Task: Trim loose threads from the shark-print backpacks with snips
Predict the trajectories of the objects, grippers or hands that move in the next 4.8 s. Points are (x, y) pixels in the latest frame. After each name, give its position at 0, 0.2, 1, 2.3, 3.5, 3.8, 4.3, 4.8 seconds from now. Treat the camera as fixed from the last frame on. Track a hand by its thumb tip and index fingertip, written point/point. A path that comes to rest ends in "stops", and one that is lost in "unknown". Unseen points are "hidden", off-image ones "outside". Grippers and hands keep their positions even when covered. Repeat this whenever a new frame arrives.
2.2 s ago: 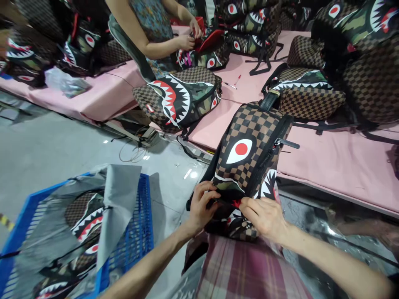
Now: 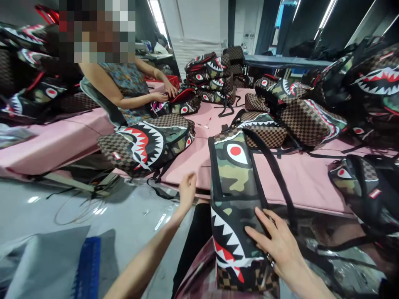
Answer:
checkered camo shark-print backpack: (240, 208) (239, 209) (249, 209) (259, 202) (241, 205) (244, 205) (260, 208) (267, 225)
small black thread snips: (269, 259) (277, 269) (260, 246) outside hidden hidden (246, 224) (269, 225)
right hand: (269, 237)/(249, 228) (270, 249)/(252, 238) (269, 249)/(256, 246) (267, 267)/(264, 269) (241, 253)/(233, 245) (239, 253)/(233, 241) (254, 228)/(250, 231) (272, 227)/(267, 213)

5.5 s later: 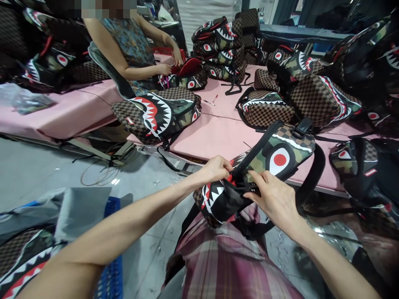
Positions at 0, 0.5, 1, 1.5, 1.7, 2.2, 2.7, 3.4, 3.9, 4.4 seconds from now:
checkered camo shark-print backpack: (259, 173) (257, 171) (256, 171) (255, 171) (255, 171) (255, 171) (256, 176) (250, 175) (285, 121) (273, 119)
small black thread snips: (247, 188) hidden hidden hidden hidden hidden (282, 181) (344, 176) (372, 111) (364, 60)
left hand: (225, 178)/(233, 176) (227, 180)/(234, 177) (227, 180)/(235, 178) (227, 180)/(234, 178) (227, 180)/(234, 177) (227, 180)/(234, 178) (225, 181)/(233, 177) (270, 143)/(267, 148) (260, 133)/(257, 132) (260, 136)/(254, 134)
right hand: (251, 187)/(252, 176) (247, 180)/(246, 175) (247, 179)/(246, 175) (247, 178)/(245, 176) (246, 178)/(245, 175) (246, 178)/(246, 175) (267, 179)/(278, 167) (322, 160)/(311, 154) (356, 94)/(334, 99) (324, 68)/(319, 69)

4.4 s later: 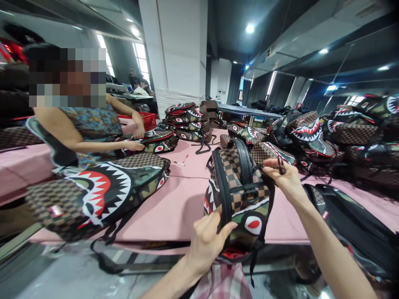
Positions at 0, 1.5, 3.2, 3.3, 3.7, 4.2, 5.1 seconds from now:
checkered camo shark-print backpack: (240, 203) (238, 215) (237, 204) (240, 205) (245, 208) (234, 215) (231, 208)
small black thread snips: (281, 164) (275, 154) (282, 237) (281, 234) (281, 235) (276, 235) (279, 233)
left hand: (232, 223)/(227, 220) (254, 166)/(242, 172) unknown
right hand: (262, 167)/(261, 164) (266, 151)/(269, 155) (266, 224)/(269, 202) (267, 225)/(268, 204) (267, 224)/(268, 204) (265, 215)/(267, 202) (269, 210)/(265, 194)

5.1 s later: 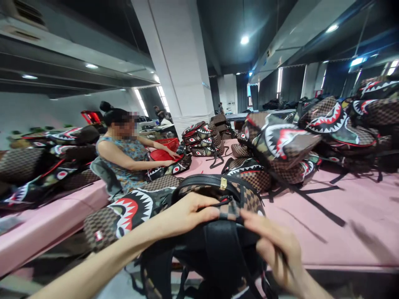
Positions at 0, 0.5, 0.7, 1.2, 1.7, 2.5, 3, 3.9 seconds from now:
checkered camo shark-print backpack: (203, 237) (216, 237) (213, 235) (207, 246) outside (223, 272) (221, 274) (227, 275)
small black thread snips: (268, 268) (269, 267) (253, 231) (262, 213) (271, 200) (221, 246) (225, 250) (222, 270)
left hand: (221, 210)/(215, 222) (227, 206)/(224, 216) (222, 200)/(225, 196) (173, 236)/(182, 245) (177, 207)/(192, 207) (212, 251)/(218, 256) (210, 250)/(223, 260) (211, 251)/(222, 260)
right hand: (254, 235)/(244, 215) (244, 257)/(238, 245) (231, 238)/(237, 251) (241, 215)/(238, 209) (256, 198)/(258, 206) (221, 248)/(217, 244) (221, 247)/(221, 248) (225, 270)/(218, 259)

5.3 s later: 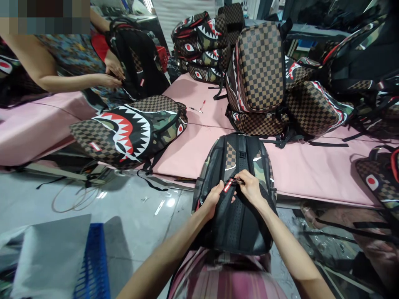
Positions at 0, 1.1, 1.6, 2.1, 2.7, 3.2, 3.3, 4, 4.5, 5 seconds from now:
checkered camo shark-print backpack: (236, 195) (237, 190) (240, 190) (241, 191) (239, 191) (241, 191) (241, 192) (246, 191) (238, 193) (235, 193)
small black thread snips: (238, 181) (305, 194) (292, 202) (284, 204) (282, 204) (281, 204) (277, 206) (302, 212) (285, 218) (289, 218)
left hand: (224, 180)/(234, 190) (223, 182)/(232, 192) (256, 196)/(257, 194) (264, 203)/(263, 205) (263, 204)/(262, 203) (262, 204)/(259, 208) (262, 205)/(260, 209) (257, 225)/(259, 227) (204, 200)/(221, 212) (201, 200)/(221, 212)
right hand: (241, 182)/(233, 182) (299, 194)/(298, 192) (280, 201)/(278, 198) (272, 206)/(271, 207) (272, 207)/(270, 206) (274, 210)/(276, 200) (278, 211)/(279, 204) (293, 211)/(294, 206) (276, 217)/(274, 214) (277, 220)/(276, 221)

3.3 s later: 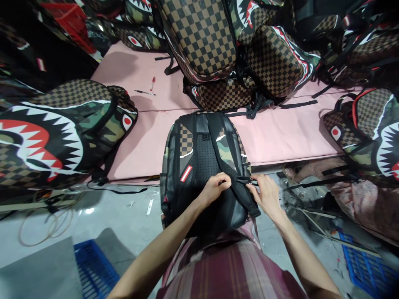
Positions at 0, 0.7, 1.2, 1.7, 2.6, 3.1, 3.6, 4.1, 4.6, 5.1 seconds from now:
checkered camo shark-print backpack: (206, 176) (203, 177) (201, 179) (197, 180) (200, 183) (203, 185) (203, 178) (202, 153) (209, 151) (208, 157)
small black thread snips: (246, 180) (270, 179) (256, 189) (257, 188) (256, 191) (253, 189) (258, 164) (254, 142) (260, 149) (262, 148)
left hand: (231, 184)/(229, 188) (218, 208)/(222, 209) (154, 199)/(183, 205) (152, 200)/(183, 204) (181, 205)/(177, 213) (186, 200)/(182, 208) unknown
right hand: (247, 185)/(249, 178) (261, 181)/(264, 175) (246, 191)/(247, 188) (246, 194)/(247, 194) (246, 196)/(247, 196) (244, 192)/(250, 198) (247, 168)/(252, 175) (247, 147)/(249, 151) (257, 148)/(251, 157) (255, 147)/(247, 153)

